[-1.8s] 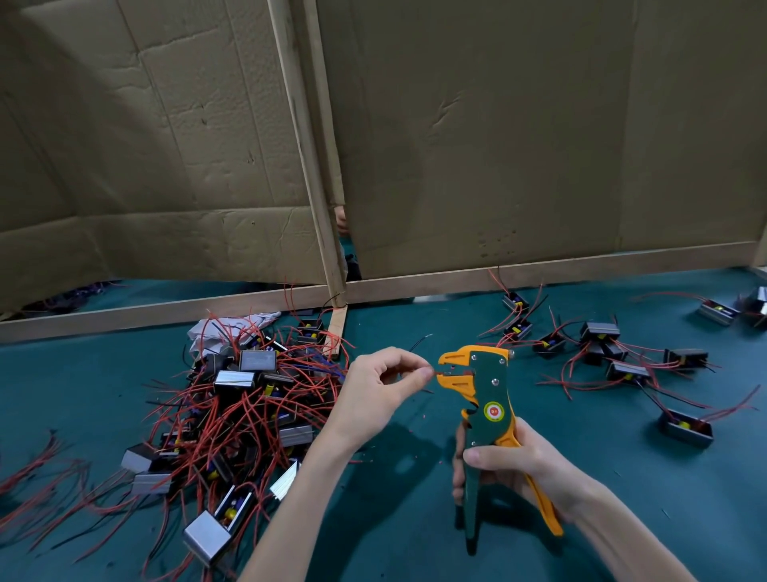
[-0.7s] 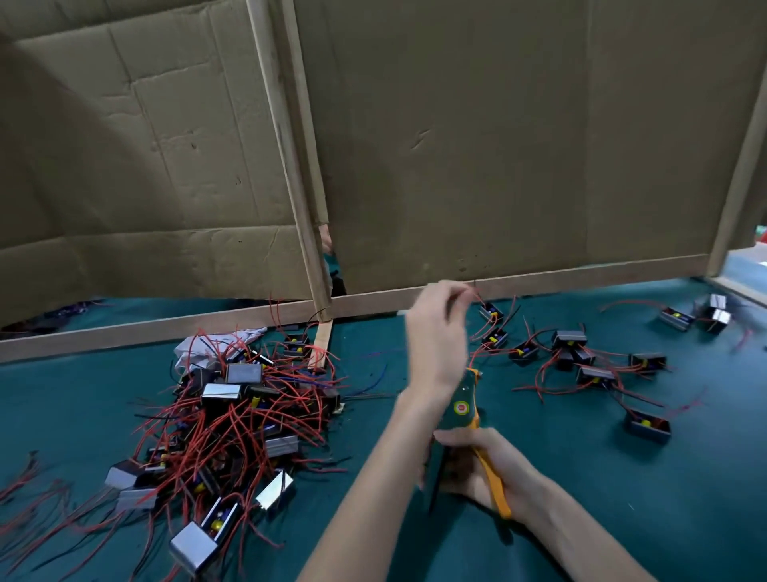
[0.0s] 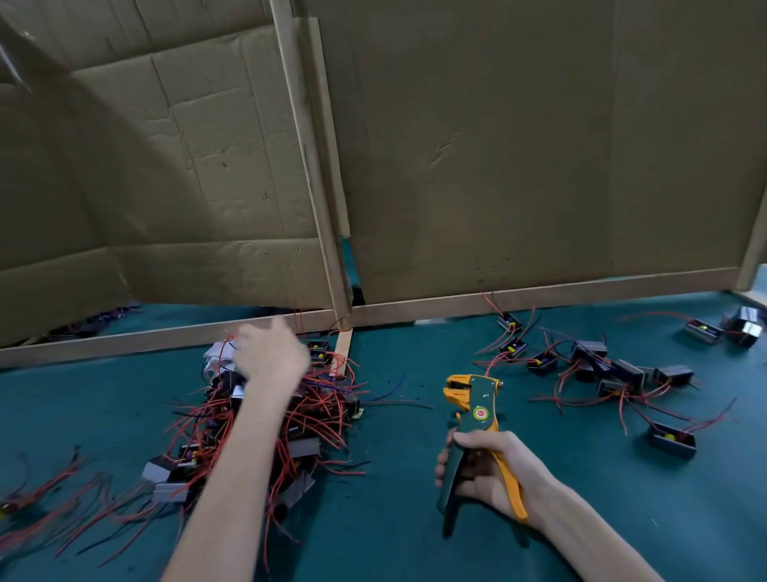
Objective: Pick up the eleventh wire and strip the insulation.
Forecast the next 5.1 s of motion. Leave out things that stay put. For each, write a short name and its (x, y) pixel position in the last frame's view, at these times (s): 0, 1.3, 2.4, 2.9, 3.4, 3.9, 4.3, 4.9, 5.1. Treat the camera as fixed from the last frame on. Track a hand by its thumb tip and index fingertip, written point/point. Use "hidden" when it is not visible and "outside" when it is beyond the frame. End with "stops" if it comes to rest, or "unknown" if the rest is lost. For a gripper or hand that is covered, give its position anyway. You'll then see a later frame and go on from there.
green and orange wire stripper: (481, 415) (501, 405) (514, 399) (499, 403) (491, 408) (488, 418) (488, 424) (487, 427) (484, 419)
small black module with red wires: hidden (358, 393) (405, 434) (392, 379) (406, 381) (407, 377) (408, 389) (404, 389) (409, 385)
left hand: (290, 344)/(275, 332) (371, 307)/(383, 304) (398, 435)/(411, 416) (418, 377)/(420, 369) (422, 387)/(425, 364) (420, 386)/(423, 363) (420, 396)/(432, 378) (418, 395)/(428, 381) (413, 389)/(421, 372)
right hand: (448, 452)/(443, 450) (466, 427)/(459, 427) (475, 416)/(469, 416) (459, 435)/(456, 428) (456, 443)/(449, 438) (456, 462)/(446, 454) (456, 458)/(455, 463) (447, 459)/(456, 467) (440, 453)/(459, 472)

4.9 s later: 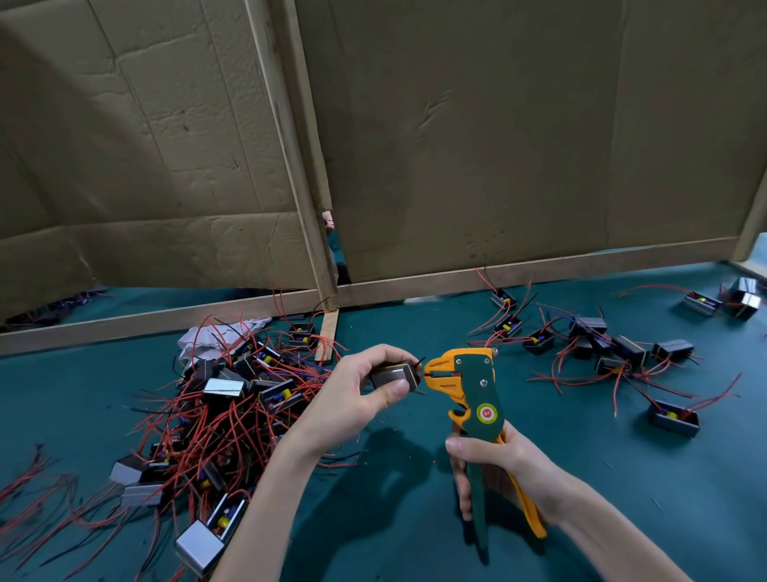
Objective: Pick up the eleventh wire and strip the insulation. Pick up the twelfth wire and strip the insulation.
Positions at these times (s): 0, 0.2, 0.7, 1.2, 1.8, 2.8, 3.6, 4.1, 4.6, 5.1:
green and orange wire stripper: (485, 415) (482, 406) (495, 398) (491, 403) (497, 402) (514, 462) (487, 397) (485, 394) (486, 395) (493, 390)
small black module with red wires: (394, 377) (400, 372) (405, 368) (408, 372) (409, 371) (526, 351) (598, 387) stops
small black module with red wires: (302, 330) (302, 330) (302, 330) (302, 330) (302, 330) (302, 330) (302, 330) (322, 318) (341, 306) (360, 295)
left hand: (410, 383)/(420, 367) (404, 375)/(412, 357) (411, 379)/(417, 356) (412, 382)/(425, 356) (414, 382)/(427, 356) (507, 358)/(534, 334) (304, 303)/(306, 302) (303, 322)/(297, 317) (324, 312)/(324, 312) (367, 276)/(372, 270)
right hand: (442, 452)/(452, 458) (435, 445)/(455, 464) (458, 439)/(454, 437) (453, 442)/(452, 444) (454, 442)/(461, 448) (456, 423)/(442, 431) (455, 430)/(448, 432) (454, 429)/(446, 433) (452, 435)/(446, 434) (458, 428)/(446, 424)

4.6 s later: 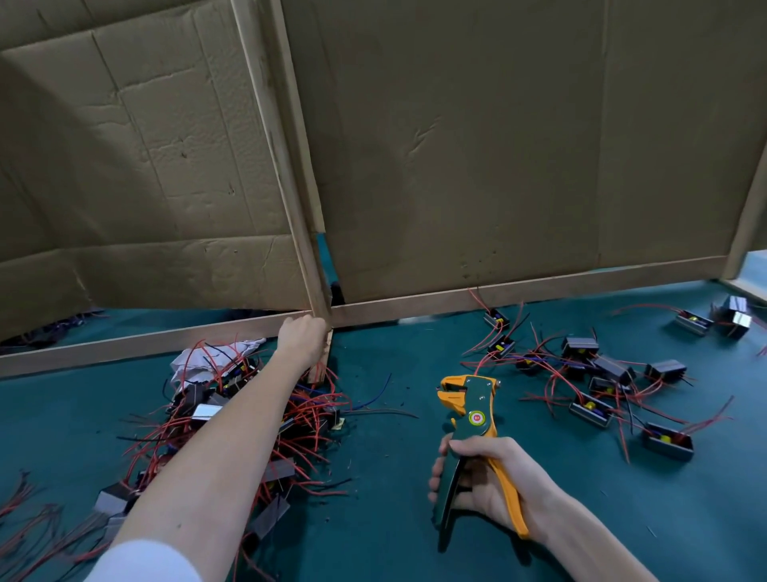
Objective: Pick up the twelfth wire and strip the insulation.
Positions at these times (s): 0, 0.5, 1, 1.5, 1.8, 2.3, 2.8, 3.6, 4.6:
green and orange wire stripper: (476, 420) (482, 415) (465, 431) (467, 437) (469, 438) (482, 420) (476, 428) (476, 433) (477, 435)
small black module with red wires: (331, 330) (350, 319) (372, 396) (372, 399) (372, 400) (384, 421) (370, 397) stops
left hand: (317, 334)/(318, 333) (356, 300)/(361, 294) (410, 385)/(411, 390) (409, 392)/(410, 398) (408, 396)/(408, 403) (387, 372)/(402, 388) (409, 384)/(417, 373) (416, 385)/(418, 384) (417, 390)/(417, 391)
right hand: (442, 462)/(436, 460) (448, 454)/(436, 450) (430, 486)/(424, 477) (431, 492)/(427, 484) (430, 491)/(434, 485) (439, 463)/(438, 455) (437, 480)/(438, 467) (440, 487)/(439, 474) (437, 486)/(444, 484)

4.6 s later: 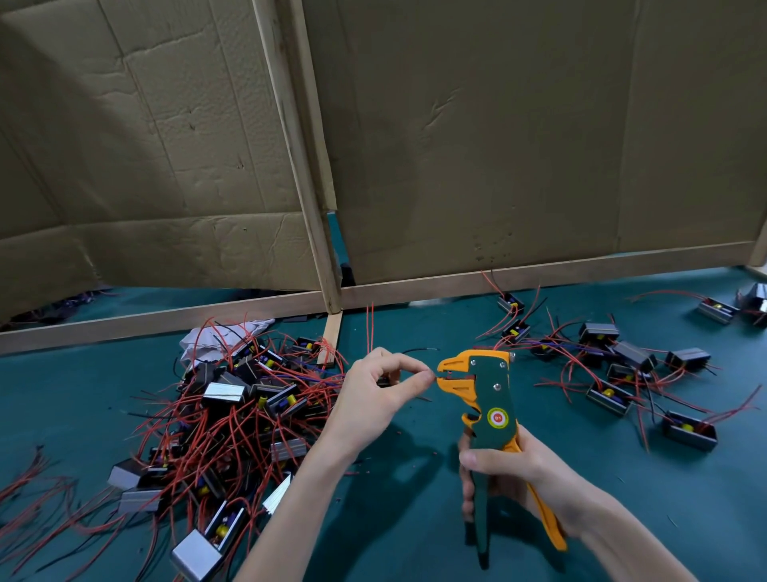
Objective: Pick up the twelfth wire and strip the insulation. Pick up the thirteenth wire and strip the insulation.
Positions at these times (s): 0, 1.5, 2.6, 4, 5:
green and orange wire stripper: (496, 420) (495, 403) (493, 403) (489, 422) (492, 413)
small black module with red wires: (387, 379) (598, 349) stops
small black module with red wires: (306, 344) (306, 344) (332, 277) (385, 420) (382, 411)
left hand: (433, 373)/(433, 374) (402, 311)/(419, 306) (317, 253)/(319, 248) (424, 378)/(426, 384) (414, 364)/(418, 366)
right hand: (455, 470)/(460, 468) (467, 444)/(454, 438) (469, 443)/(442, 431) (446, 469)/(452, 466) (454, 462)/(447, 453)

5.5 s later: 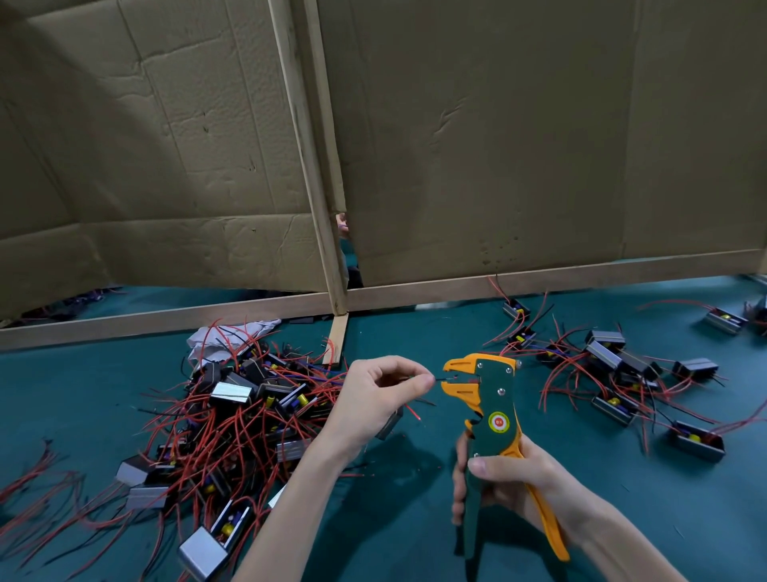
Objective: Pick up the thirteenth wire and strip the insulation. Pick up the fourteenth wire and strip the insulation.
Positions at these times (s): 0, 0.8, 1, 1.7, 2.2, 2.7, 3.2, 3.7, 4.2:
green and orange wire stripper: (497, 424) (491, 426) (499, 412) (495, 414) (494, 414) (500, 408) (517, 399) (514, 401) (503, 406)
small black module with red wires: (389, 424) (387, 429) (430, 420) (586, 389) stops
small black module with blue and red wires: hidden hidden hidden hidden (351, 403) (412, 337) (422, 442) (428, 434) (404, 418)
left hand: (431, 379)/(433, 382) (427, 386)/(431, 390) (418, 362)/(422, 367) (427, 339)/(427, 322) (356, 390)/(356, 382) (395, 322)/(397, 328) (400, 427)/(433, 425) (437, 395)/(428, 389) (420, 383)/(425, 382)
right hand: (459, 473)/(452, 465) (443, 470)/(457, 485) (456, 458)/(447, 445) (464, 451)/(449, 448) (464, 451)/(439, 443) (469, 441)/(442, 430) (483, 426)/(458, 414) (475, 434)/(456, 419) (470, 443)/(445, 431)

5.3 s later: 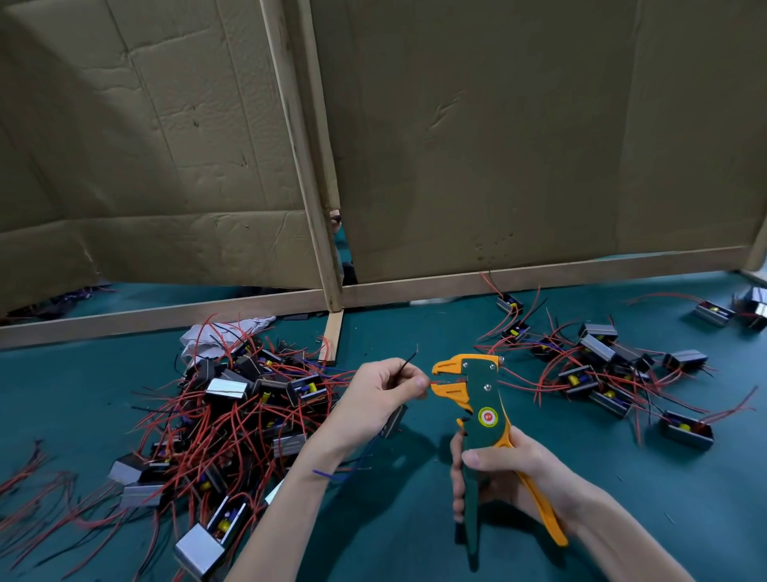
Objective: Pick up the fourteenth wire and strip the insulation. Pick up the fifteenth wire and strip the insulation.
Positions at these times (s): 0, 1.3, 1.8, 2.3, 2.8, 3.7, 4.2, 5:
green and orange wire stripper: (487, 419) (503, 402) (501, 411) (495, 406) (498, 407) (539, 380) (557, 449) (535, 384)
small black module with blue and red wires: (393, 420) (395, 390) (401, 384) (398, 420) (426, 426) (495, 440) (611, 356) (604, 360)
small black module with red wires: (308, 389) (308, 389) (308, 389) (308, 389) (308, 389) (308, 389) (308, 389) (379, 354)
left hand: (427, 379)/(428, 386) (432, 371)/(435, 370) (438, 373)/(439, 378) (427, 375)/(434, 376) (430, 371)/(437, 374) (519, 387)/(535, 390) (606, 336)/(637, 306) (391, 333)/(374, 323)
right hand: (456, 468)/(450, 463) (477, 451)/(464, 450) (469, 462)/(463, 460) (451, 448)/(473, 473) (476, 461)/(449, 447) (496, 428)/(480, 401) (502, 425)/(480, 413) (498, 418)/(490, 407)

